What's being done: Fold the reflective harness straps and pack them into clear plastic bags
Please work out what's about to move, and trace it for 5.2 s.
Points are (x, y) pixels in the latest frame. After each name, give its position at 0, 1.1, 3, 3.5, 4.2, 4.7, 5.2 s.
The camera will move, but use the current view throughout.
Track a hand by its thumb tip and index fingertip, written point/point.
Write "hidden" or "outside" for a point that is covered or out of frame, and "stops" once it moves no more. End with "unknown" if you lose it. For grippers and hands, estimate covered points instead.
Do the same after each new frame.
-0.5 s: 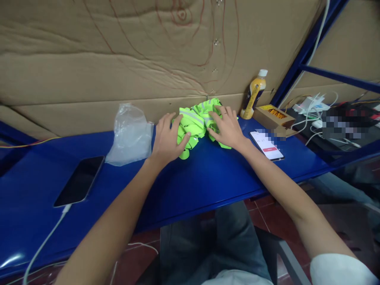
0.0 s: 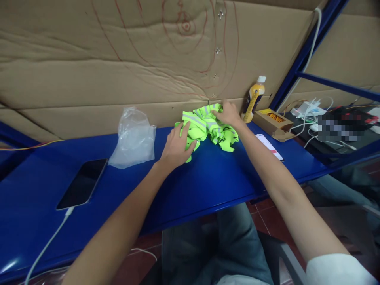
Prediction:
neon green reflective harness: (209, 115) (198, 74) (206, 89) (197, 90) (199, 90) (200, 82) (203, 89)
left hand: (196, 141)/(189, 123) (191, 71)/(180, 67) (206, 98)/(201, 89) (191, 102)/(179, 85) (201, 104)/(193, 102) (204, 81)/(197, 74) (207, 88)/(195, 80)
right hand: (213, 111)/(220, 106) (191, 98)/(190, 64) (196, 97)/(198, 85) (200, 92)/(207, 77) (202, 82)/(202, 67) (216, 69)/(195, 55) (209, 87)/(203, 81)

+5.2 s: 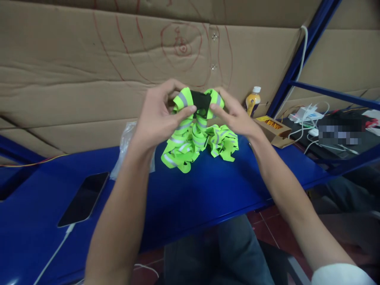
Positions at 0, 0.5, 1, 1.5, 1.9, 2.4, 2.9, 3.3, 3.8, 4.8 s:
neon green reflective harness: (196, 115) (196, 149) (200, 150) (194, 115) (204, 106) (206, 120) (202, 128) (195, 124) (192, 118) (202, 131)
left hand: (202, 106)/(191, 97) (187, 134)/(189, 142) (195, 142)/(199, 133) (158, 130)/(142, 123) (195, 121)/(177, 91) (205, 116)/(203, 87) (204, 113)/(198, 102) (195, 116)/(195, 107) (190, 109)/(189, 100) (201, 116)/(198, 107)
right hand: (204, 105)/(199, 98) (204, 143)/(201, 131) (209, 133)/(205, 126) (253, 77)/(256, 86) (215, 79)/(213, 85) (210, 73)/(212, 90) (194, 79)/(197, 92) (195, 86)/(201, 81) (214, 97)/(224, 94) (205, 107)/(194, 106)

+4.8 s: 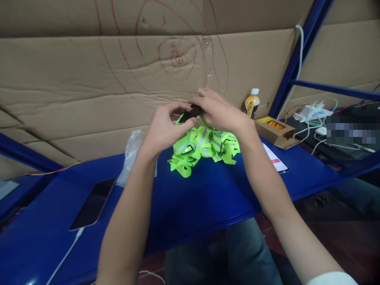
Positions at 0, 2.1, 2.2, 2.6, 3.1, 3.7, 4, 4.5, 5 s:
neon green reflective harness: (199, 136) (183, 162) (188, 165) (196, 167) (196, 170) (194, 168) (192, 164) (193, 159) (196, 164)
right hand: (201, 113)/(191, 113) (299, 88)/(295, 89) (272, 94)/(268, 91) (198, 157)/(200, 148) (199, 159)/(198, 154) (199, 161)/(196, 156) (208, 158)/(197, 160) (199, 161)/(200, 154) (203, 159)/(197, 154)

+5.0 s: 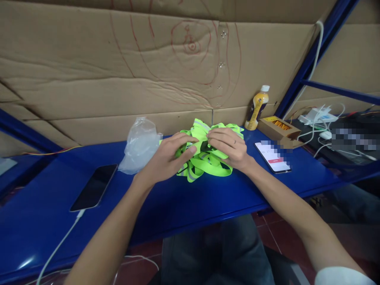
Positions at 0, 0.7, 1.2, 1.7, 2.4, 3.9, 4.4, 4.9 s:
neon green reflective harness: (203, 154) (206, 153) (205, 157) (210, 154) (200, 155) (196, 147) stops
left hand: (199, 147)/(200, 146) (200, 152)/(201, 147) (202, 150)/(198, 146) (204, 153)/(202, 148) (198, 148)/(190, 143) (176, 132)/(182, 123) (175, 125)/(195, 136) (197, 159)/(193, 146)
right hand: (211, 150)/(206, 144) (208, 152)/(208, 145) (220, 144)/(207, 144) (207, 152)/(204, 140) (211, 154)/(192, 142) (207, 151)/(212, 147) (219, 143)/(204, 140) (211, 148)/(212, 128)

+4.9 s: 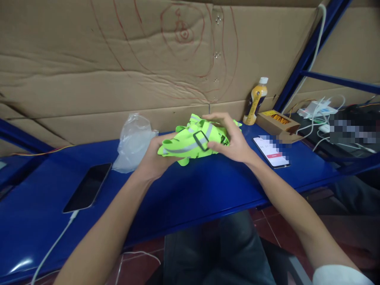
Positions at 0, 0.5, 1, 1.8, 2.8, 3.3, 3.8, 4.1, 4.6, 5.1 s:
neon green reflective harness: (193, 142) (199, 141) (198, 151) (191, 155) (190, 149) (193, 150) (193, 146) (198, 141) (194, 148) (197, 150)
left hand: (192, 156)/(188, 143) (190, 151)/(186, 120) (199, 148)/(196, 140) (195, 149)/(192, 154) (198, 137)/(196, 136) (187, 134)/(192, 139) (170, 127)/(194, 135) (188, 140)/(174, 121) (185, 138)/(192, 141) (193, 141)/(193, 131)
right hand: (206, 144)/(207, 123) (204, 144)/(206, 126) (191, 161)/(188, 145) (191, 140)/(191, 134) (199, 135)/(196, 130) (182, 175)/(182, 133) (189, 148)/(196, 134) (198, 136)/(205, 127) (186, 156)/(188, 135) (187, 163)/(184, 139)

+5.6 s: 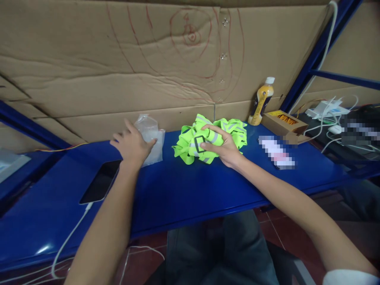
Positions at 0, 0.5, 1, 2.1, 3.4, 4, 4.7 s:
neon green reflective harness: (205, 144) (220, 133) (220, 134) (207, 144) (204, 155) (204, 155) (202, 152)
clear plastic bag: (148, 135) (184, 159) (192, 165) (179, 156) (188, 159) (179, 159) (189, 156)
left hand: (158, 134)/(131, 123) (180, 148)/(185, 132) (197, 175)/(201, 149) (199, 156)/(193, 138) (203, 173)/(196, 149) (200, 161)/(198, 143) (201, 168)/(193, 129)
right hand: (199, 148)/(203, 131) (212, 137)/(215, 117) (215, 135)/(215, 120) (198, 151)/(202, 131) (196, 156)/(198, 142) (199, 158)/(200, 149) (203, 156)/(196, 144)

